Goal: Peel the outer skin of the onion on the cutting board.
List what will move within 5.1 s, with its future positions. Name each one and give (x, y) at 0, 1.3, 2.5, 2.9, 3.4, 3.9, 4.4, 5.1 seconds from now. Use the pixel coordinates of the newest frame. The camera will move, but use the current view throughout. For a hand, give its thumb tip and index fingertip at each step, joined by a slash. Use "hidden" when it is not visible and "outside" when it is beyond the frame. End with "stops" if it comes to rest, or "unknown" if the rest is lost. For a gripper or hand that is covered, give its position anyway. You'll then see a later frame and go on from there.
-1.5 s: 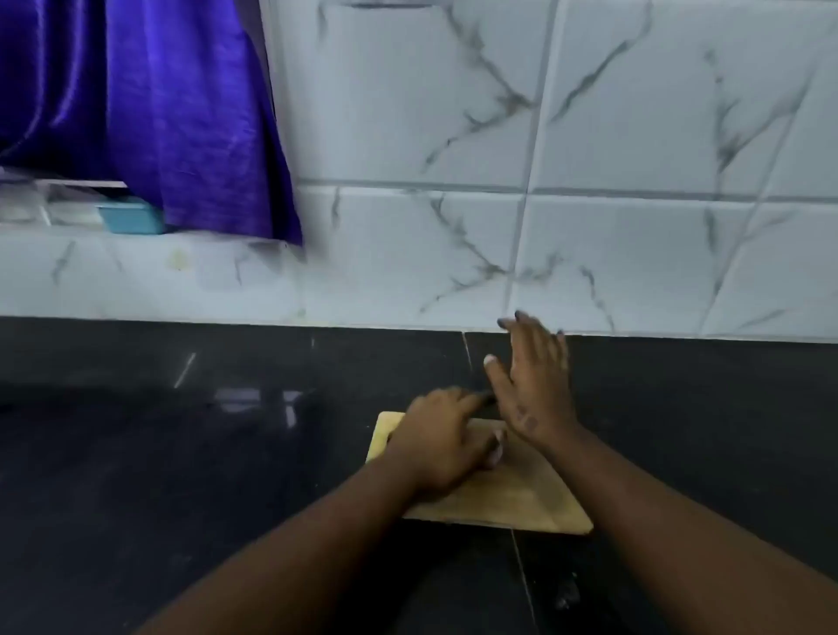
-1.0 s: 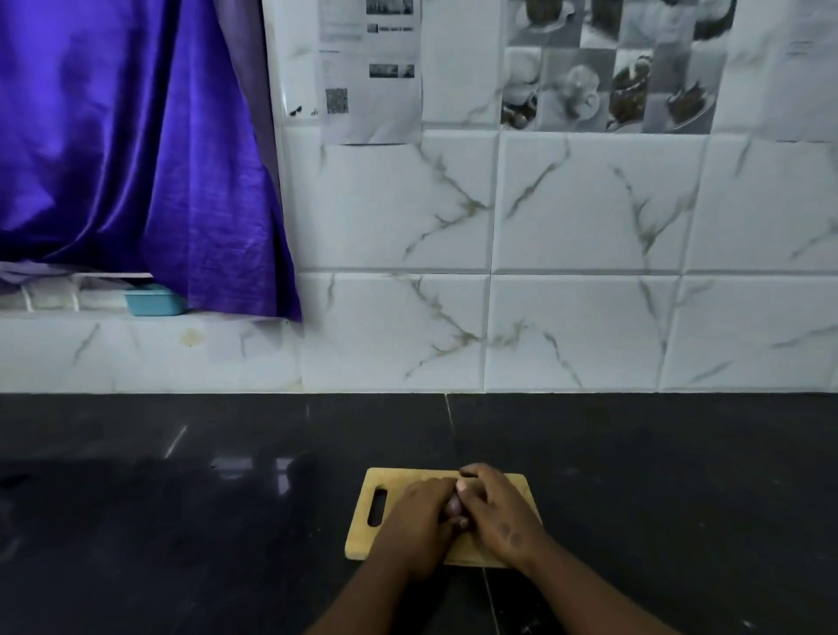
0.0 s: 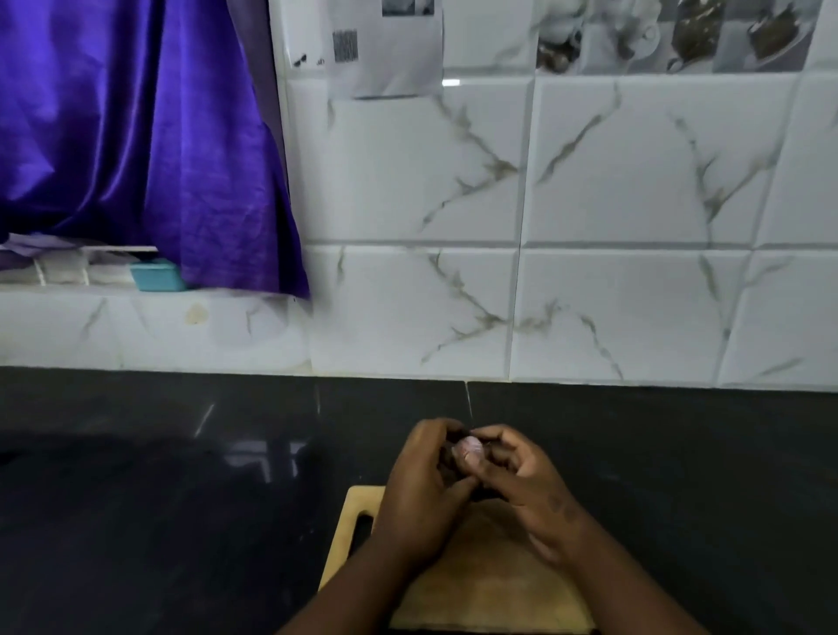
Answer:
small red onion: (469, 453) (472, 468) (479, 466) (475, 471) (470, 465) (476, 464) (473, 465) (489, 450)
left hand: (479, 473)/(472, 433) (451, 463)/(456, 464) (452, 491)/(458, 486) (457, 474)/(465, 464) (442, 459)/(455, 459) (454, 462)/(465, 456) (449, 463)/(457, 465) (470, 484)/(469, 508)
right hand: (466, 457)/(464, 440) (455, 493)/(461, 444) (469, 497)/(481, 454) (464, 502)/(474, 458) (458, 494)/(473, 456) (468, 494)/(473, 456) (465, 492)/(470, 457) (478, 475)/(492, 438)

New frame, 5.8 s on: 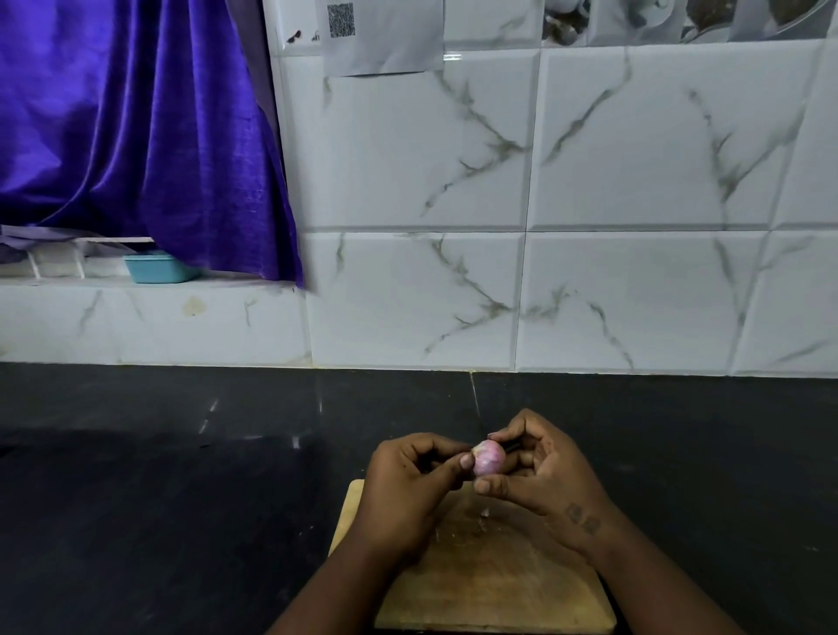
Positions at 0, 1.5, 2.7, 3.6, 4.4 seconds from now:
small red onion: (488, 458) (485, 460) (481, 455) (479, 455) (485, 440)
left hand: (466, 459)/(476, 455) (471, 461)/(477, 444) (460, 451)/(472, 447) (446, 445)/(456, 449) (479, 507)/(466, 508)
right hand: (479, 487)/(494, 446) (474, 489)/(473, 442) (467, 484)/(475, 437) (471, 486)/(475, 434) (488, 456)/(481, 413)

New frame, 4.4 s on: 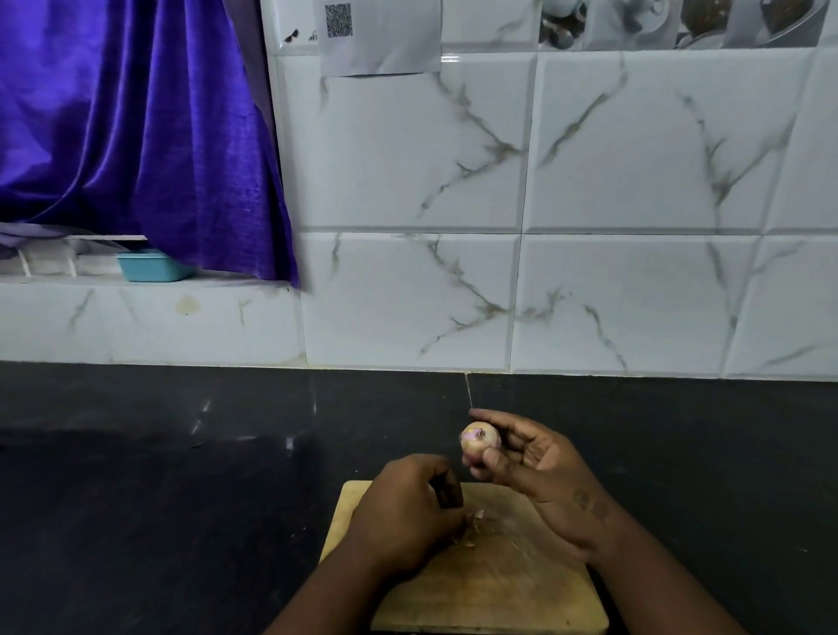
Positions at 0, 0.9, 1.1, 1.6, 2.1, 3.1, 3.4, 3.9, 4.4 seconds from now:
small red onion: (479, 441) (482, 456) (482, 454) (477, 459) (476, 459) (476, 445) (482, 444) (481, 455) (480, 460)
left hand: (472, 508)/(460, 509) (458, 455)/(464, 452) (460, 452)/(463, 455) (448, 459)/(454, 463) (449, 457)/(455, 459) (447, 458)/(460, 446) (443, 480)/(456, 478) (457, 455)/(471, 438) (456, 458)/(466, 456)
right hand: (482, 457)/(475, 414) (465, 478)/(477, 439) (468, 484)/(483, 442) (458, 493)/(479, 447) (460, 494)/(482, 447) (486, 450)/(473, 421) (499, 439)/(476, 426) (479, 466)/(470, 437) (479, 460)/(473, 450)

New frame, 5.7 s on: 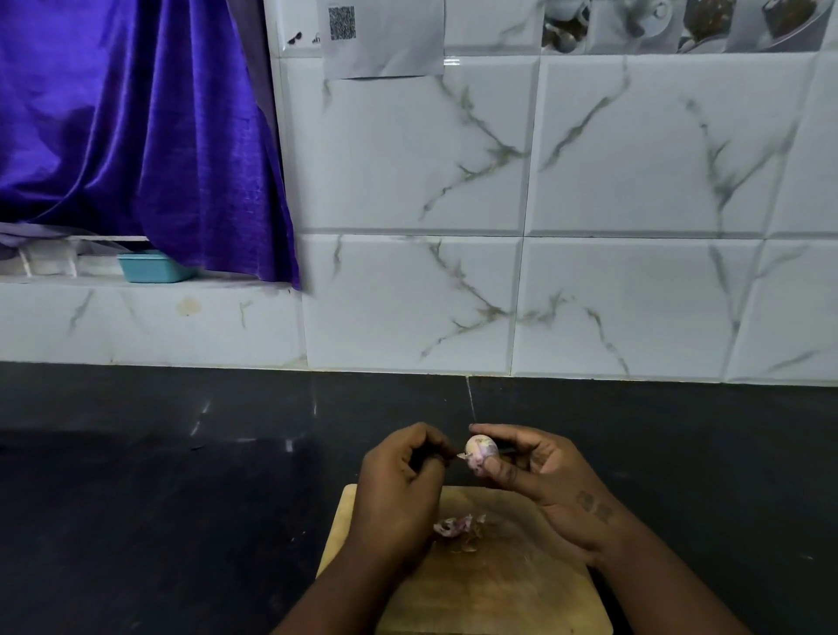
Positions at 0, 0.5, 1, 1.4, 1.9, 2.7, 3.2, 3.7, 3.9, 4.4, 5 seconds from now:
left hand: (433, 461)/(459, 460) (466, 462)/(471, 458) (455, 458)/(461, 464) (435, 454)/(443, 465) (465, 450)/(461, 467) (441, 460)/(446, 469) (437, 472)/(437, 482) (453, 466)/(451, 464) (443, 471)/(445, 467) (446, 460)/(447, 473) (467, 466)/(469, 449)
right hand: (486, 465)/(476, 428) (482, 458)/(472, 435) (482, 467)/(469, 432) (487, 465)/(471, 430) (483, 465)/(468, 435) (485, 465)/(466, 431) (497, 448)/(472, 420) (501, 441)/(476, 419) (489, 477)/(475, 425) (482, 490)/(473, 441) (477, 495)/(474, 444)

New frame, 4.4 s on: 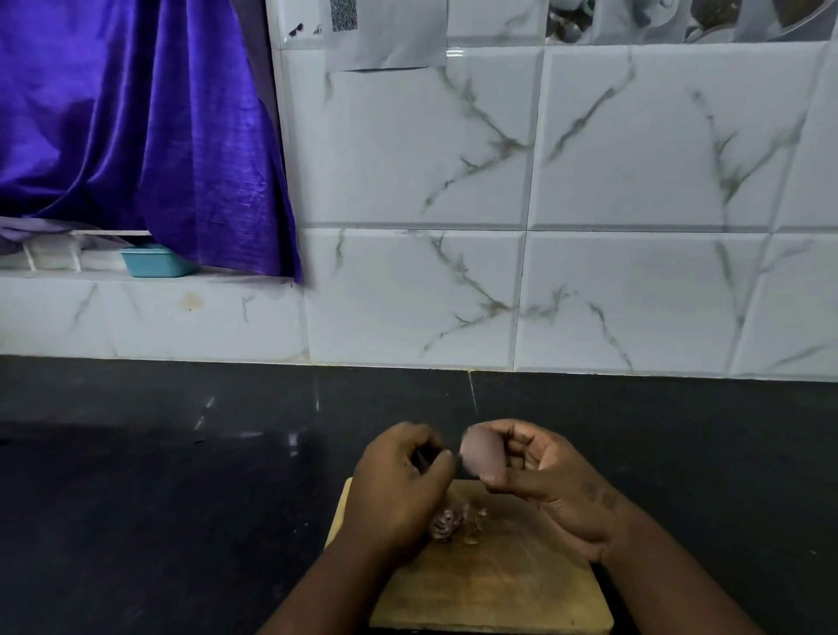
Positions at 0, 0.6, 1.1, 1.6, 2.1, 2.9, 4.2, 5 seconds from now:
small red onion: (482, 452) (478, 459) (483, 446) (481, 451) (478, 463) (476, 468) (481, 454) (474, 457)
left hand: (447, 453)/(448, 466) (469, 459)/(471, 442) (462, 451)/(468, 434) (453, 458)/(467, 442) (429, 470)/(443, 466) (459, 460)/(474, 451) (444, 469)/(444, 474) (459, 462)/(460, 474)
right hand: (483, 483)/(474, 434) (478, 487)/(476, 437) (482, 465)/(476, 427) (481, 473)/(477, 433) (488, 486)/(471, 439) (480, 485)/(470, 444) (490, 474)/(479, 434) (478, 478)/(475, 437)

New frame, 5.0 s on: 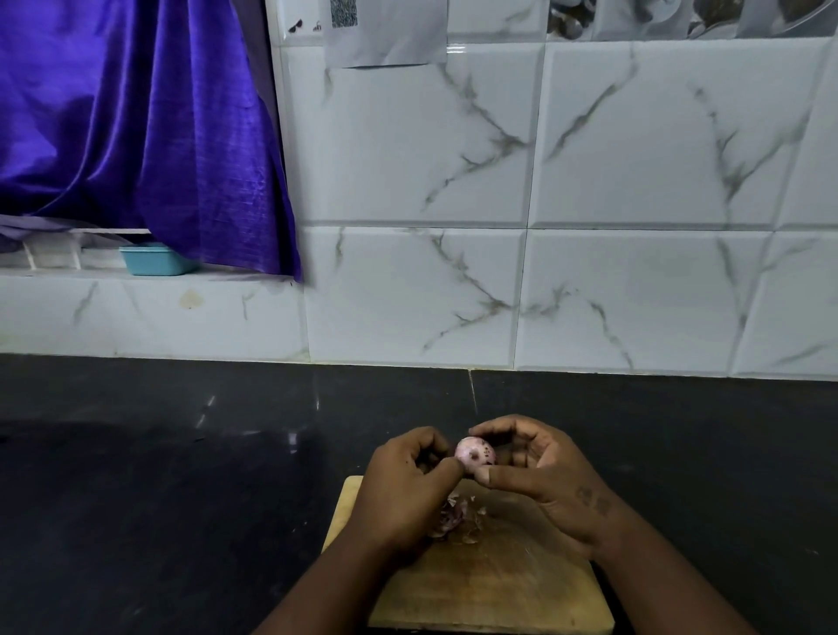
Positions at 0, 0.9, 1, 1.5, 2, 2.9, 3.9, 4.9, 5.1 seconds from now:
small red onion: (474, 456) (478, 456) (478, 459) (473, 451) (481, 450) (481, 440) (480, 450) stops
left hand: (459, 461)/(460, 473) (456, 452)/(468, 442) (454, 455)/(470, 445) (444, 447)/(461, 442) (454, 452)/(474, 441) (453, 444)/(465, 449) (442, 455)/(456, 452) (438, 475)/(449, 469) (461, 443)/(459, 460)
right hand: (478, 477)/(475, 436) (479, 462)/(468, 437) (474, 464)/(461, 444) (464, 462)/(458, 439) (474, 466)/(474, 424) (485, 442)/(476, 429) (497, 433)/(469, 430) (494, 442)/(470, 433) (489, 442)/(469, 434)

